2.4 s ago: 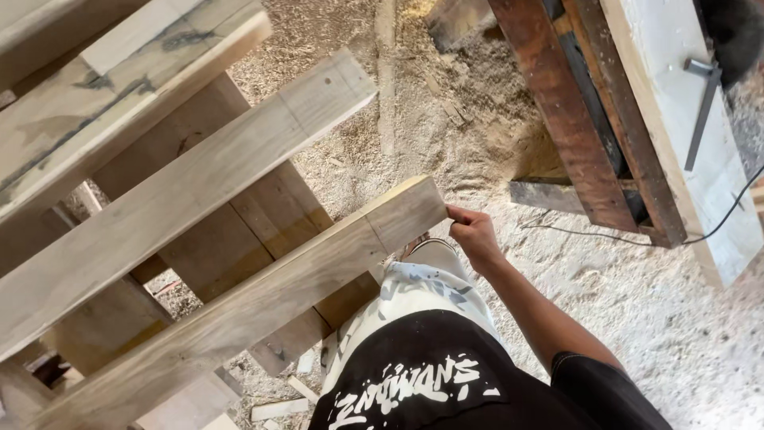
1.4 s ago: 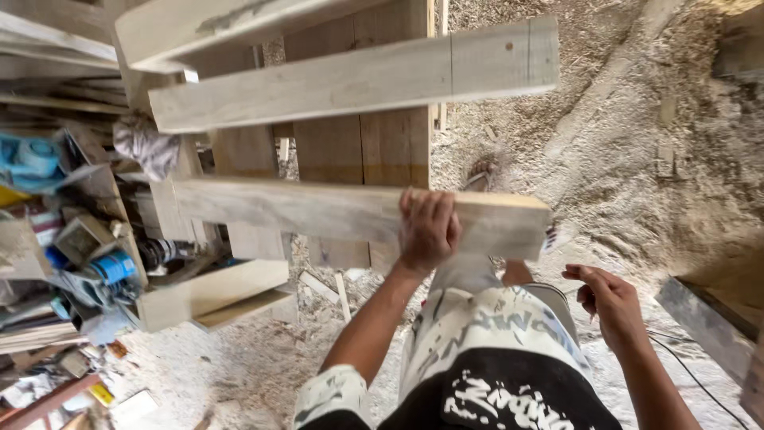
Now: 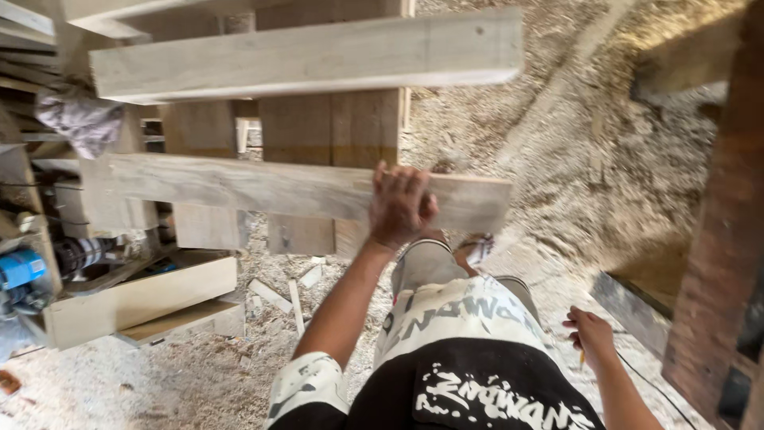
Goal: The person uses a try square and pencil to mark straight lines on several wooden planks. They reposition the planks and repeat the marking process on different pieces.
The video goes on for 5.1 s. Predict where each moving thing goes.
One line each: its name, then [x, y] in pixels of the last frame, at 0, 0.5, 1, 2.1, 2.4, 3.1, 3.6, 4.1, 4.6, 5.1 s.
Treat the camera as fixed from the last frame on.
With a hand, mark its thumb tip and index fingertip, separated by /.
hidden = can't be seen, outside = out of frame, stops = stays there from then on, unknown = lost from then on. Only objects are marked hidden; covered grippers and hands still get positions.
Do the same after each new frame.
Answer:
grey and cream wooden plank: [304, 60] [304, 60] [304, 60] [304, 60] [304, 60] [292, 36] [290, 59] [311, 28] [301, 52] [318, 47]
yellow pencil: [583, 355] [574, 389] [580, 399] [570, 343] [575, 258] [510, 114] [529, 162] [542, 142] [545, 174] hidden
left hand: [432, 193]/[423, 172] [423, 195]/[414, 177] [424, 195]/[414, 174] [421, 173]/[414, 163] [364, 113]/[352, 62] [340, 76]/[337, 45] [338, 124]/[353, 61] [366, 71]/[366, 56] [370, 118]/[354, 41] [413, 145]/[404, 128]
right hand: [569, 303]/[563, 312] [574, 340]/[565, 345] [579, 350]/[571, 356] [566, 293]/[559, 300] [577, 211]/[562, 220] [505, 72]/[500, 73] [517, 97]/[504, 134] [543, 71]/[525, 120] [555, 122]/[528, 137] [570, 314]/[564, 327]

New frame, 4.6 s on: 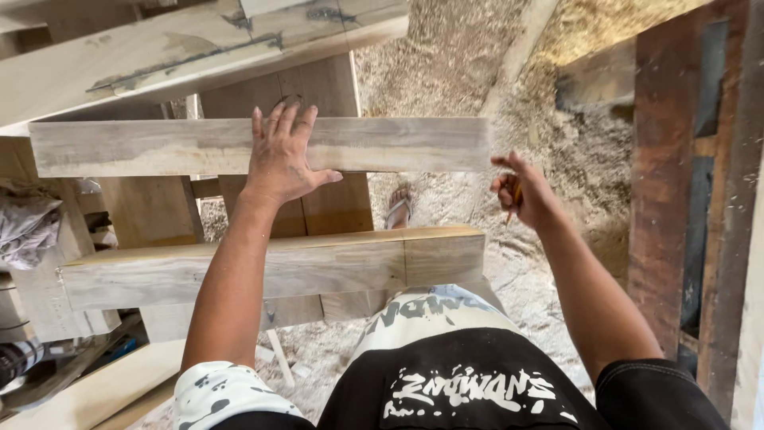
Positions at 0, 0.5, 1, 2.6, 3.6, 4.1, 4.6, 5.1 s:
pale wooden plank with wavy grain: [275, 269] [275, 269] [293, 250] [331, 261] stops
grey and cream wooden plank: [263, 146] [281, 147] [281, 147] [309, 157] [277, 215] stops
metal try square: hidden hidden hidden outside [418, 181] [435, 153] stops
yellow pencil: [513, 201] hidden hidden outside [446, 233] [518, 186] [478, 155] [464, 151]
left hand: [341, 180]/[310, 106] [388, 204]/[377, 187] [415, 268]/[430, 207] [401, 201]/[390, 129] [389, 148]/[384, 121] [401, 145]/[401, 112] [406, 140]/[408, 104] [406, 143]/[410, 111]
right hand: [517, 153]/[493, 164] [550, 312]/[546, 322] [522, 244]/[509, 252] outside [420, 232]/[422, 241] [556, 171]/[512, 182] [469, 162]/[473, 130] [454, 158]/[458, 123]

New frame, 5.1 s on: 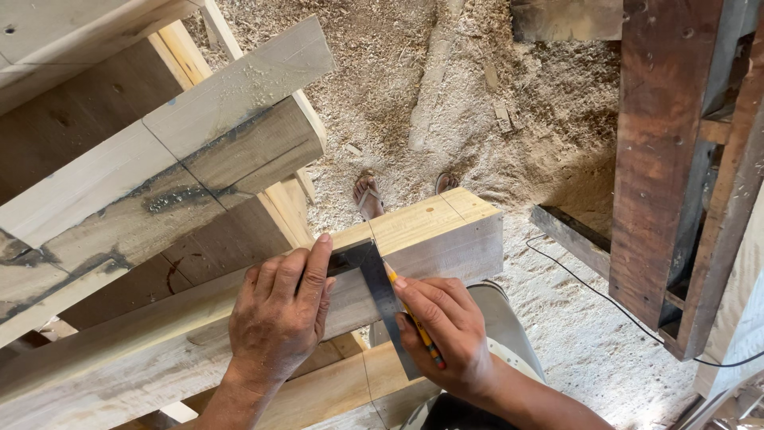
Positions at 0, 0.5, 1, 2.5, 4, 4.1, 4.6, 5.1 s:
metal try square: [382, 293] [384, 299] [379, 293] [482, 262] [480, 251] [481, 254] [484, 257] [475, 276]
yellow pencil: [415, 318] [421, 331] [477, 386] [532, 320] [525, 293] [531, 296] [518, 297] [591, 364]
left hand: [335, 282]/[326, 239] [335, 282]/[328, 243] [327, 285]/[319, 248] [432, 251]/[425, 207] [432, 246]/[429, 209] [435, 246]/[430, 211] [439, 244]/[432, 210] [426, 250]/[425, 230]
right hand: [404, 311]/[400, 282] [411, 322]/[404, 294] [465, 373]/[458, 347] [515, 316]/[522, 282] [506, 287]/[515, 255] [507, 285]/[516, 252] [503, 292]/[509, 264] [574, 352]/[571, 327]

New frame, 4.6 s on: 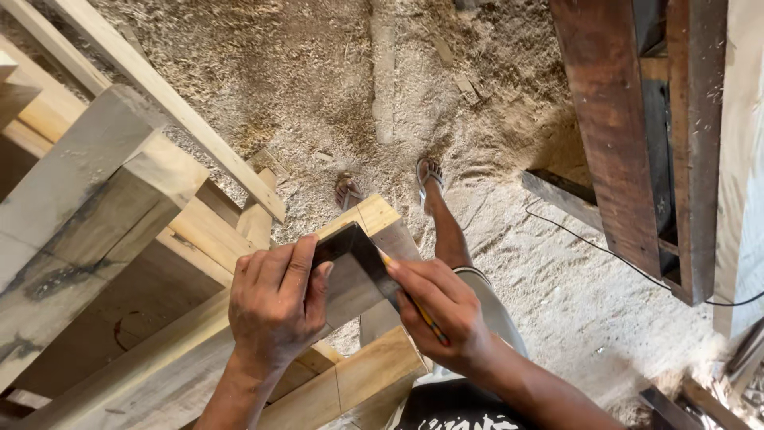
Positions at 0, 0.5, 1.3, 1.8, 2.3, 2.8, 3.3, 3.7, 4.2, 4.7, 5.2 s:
metal try square: [376, 265] [379, 282] [229, 394] outside [203, 415] [235, 412] [237, 401] [239, 394] [193, 383] [412, 407] [493, 345]
yellow pencil: [414, 299] [496, 356] [374, 383] [364, 206] [299, 217] [326, 198] [366, 207] [359, 166] [560, 357] [535, 417] [483, 359]
left hand: [328, 260]/[311, 230] [322, 267]/[317, 248] [153, 394]/[150, 388] [132, 417]/[150, 413] [146, 406]/[162, 399] [180, 394]/[181, 397] [217, 406]/[207, 409] [172, 380]/[168, 388] outside/[124, 428] outside outside/[411, 426]
right hand: [404, 295]/[396, 269] [481, 345]/[470, 321] [355, 376]/[349, 365] [349, 233]/[352, 228] [286, 246]/[296, 248] [315, 229]/[324, 225] [355, 225]/[365, 228] [339, 188]/[336, 188] [548, 350]/[527, 359] [519, 410]/[510, 397] [502, 356]/[497, 360]

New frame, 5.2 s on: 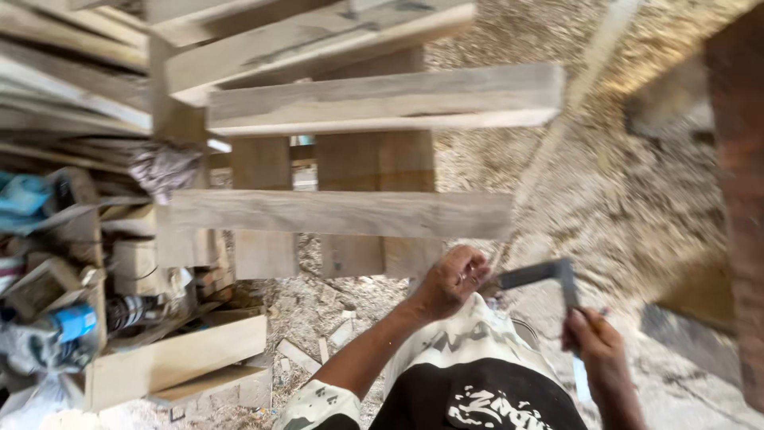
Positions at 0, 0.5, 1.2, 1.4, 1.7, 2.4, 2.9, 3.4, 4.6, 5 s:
pale wooden plank with wavy grain: [340, 214] [306, 209] [289, 235] [307, 243] [326, 245] [306, 253] [299, 252] [312, 248] [315, 236] [329, 226]
metal try square: [568, 293] [534, 221] [514, 237] [515, 239] [523, 235] [523, 249] [498, 241] [508, 222] [556, 274] [542, 264]
yellow pencil: [564, 267] [529, 253] [526, 245] [526, 253] [531, 250] [531, 263] [509, 258] [528, 238] [554, 300] [545, 289]
left hand: [484, 269]/[477, 267] [178, 199]/[155, 206] [138, 249]/[140, 253] [142, 248]/[154, 245] [145, 256]/[156, 255] [136, 262]/[149, 254] [156, 241]/[168, 235] [155, 237]/[163, 231] [173, 229]/[178, 232] [199, 193]/[198, 196]
right hand: [574, 309]/[564, 320] [531, 229]/[520, 234] [516, 244]/[502, 244] [516, 251]/[497, 251] [522, 249]/[508, 251] [523, 264]/[515, 271] [500, 258]/[494, 267] [506, 236]/[501, 245] [556, 286]/[539, 291] [538, 274]/[525, 281]

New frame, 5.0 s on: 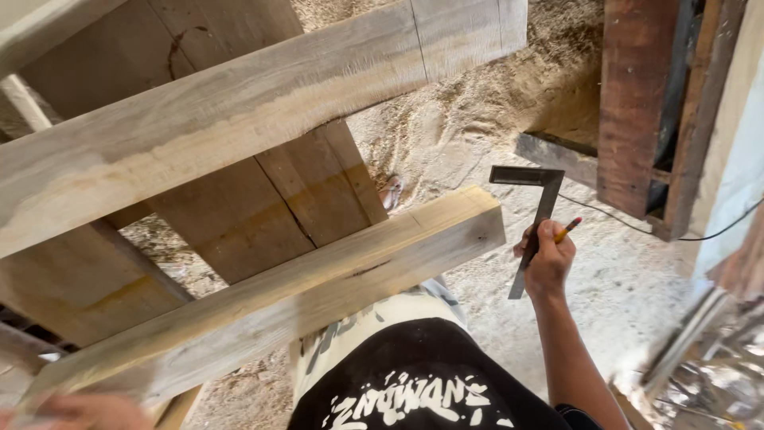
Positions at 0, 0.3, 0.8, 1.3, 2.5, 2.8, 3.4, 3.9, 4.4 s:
metal try square: [546, 205] [461, 222] [460, 235] [467, 229] [459, 217] [458, 216] [470, 234] [483, 226] [511, 210]
yellow pencil: [559, 235] [498, 253] [539, 290] [515, 276] [488, 247] [482, 246] [505, 292] [566, 278] [551, 256]
left hand: [55, 380]/[56, 376] [371, 255]/[363, 226] [423, 221]/[421, 196] [433, 220]/[431, 190] [432, 219]/[428, 192] [433, 219]/[429, 194] [440, 219]/[434, 194] [451, 211]/[455, 181] [478, 194]/[482, 165]
right hand: [545, 219]/[532, 230] [482, 244]/[466, 247] [533, 270]/[506, 266] [495, 255]/[498, 248] [473, 237]/[483, 226] [469, 239]/[478, 226] [489, 274]/[493, 265] [556, 267]/[562, 252] [538, 246]/[545, 227]

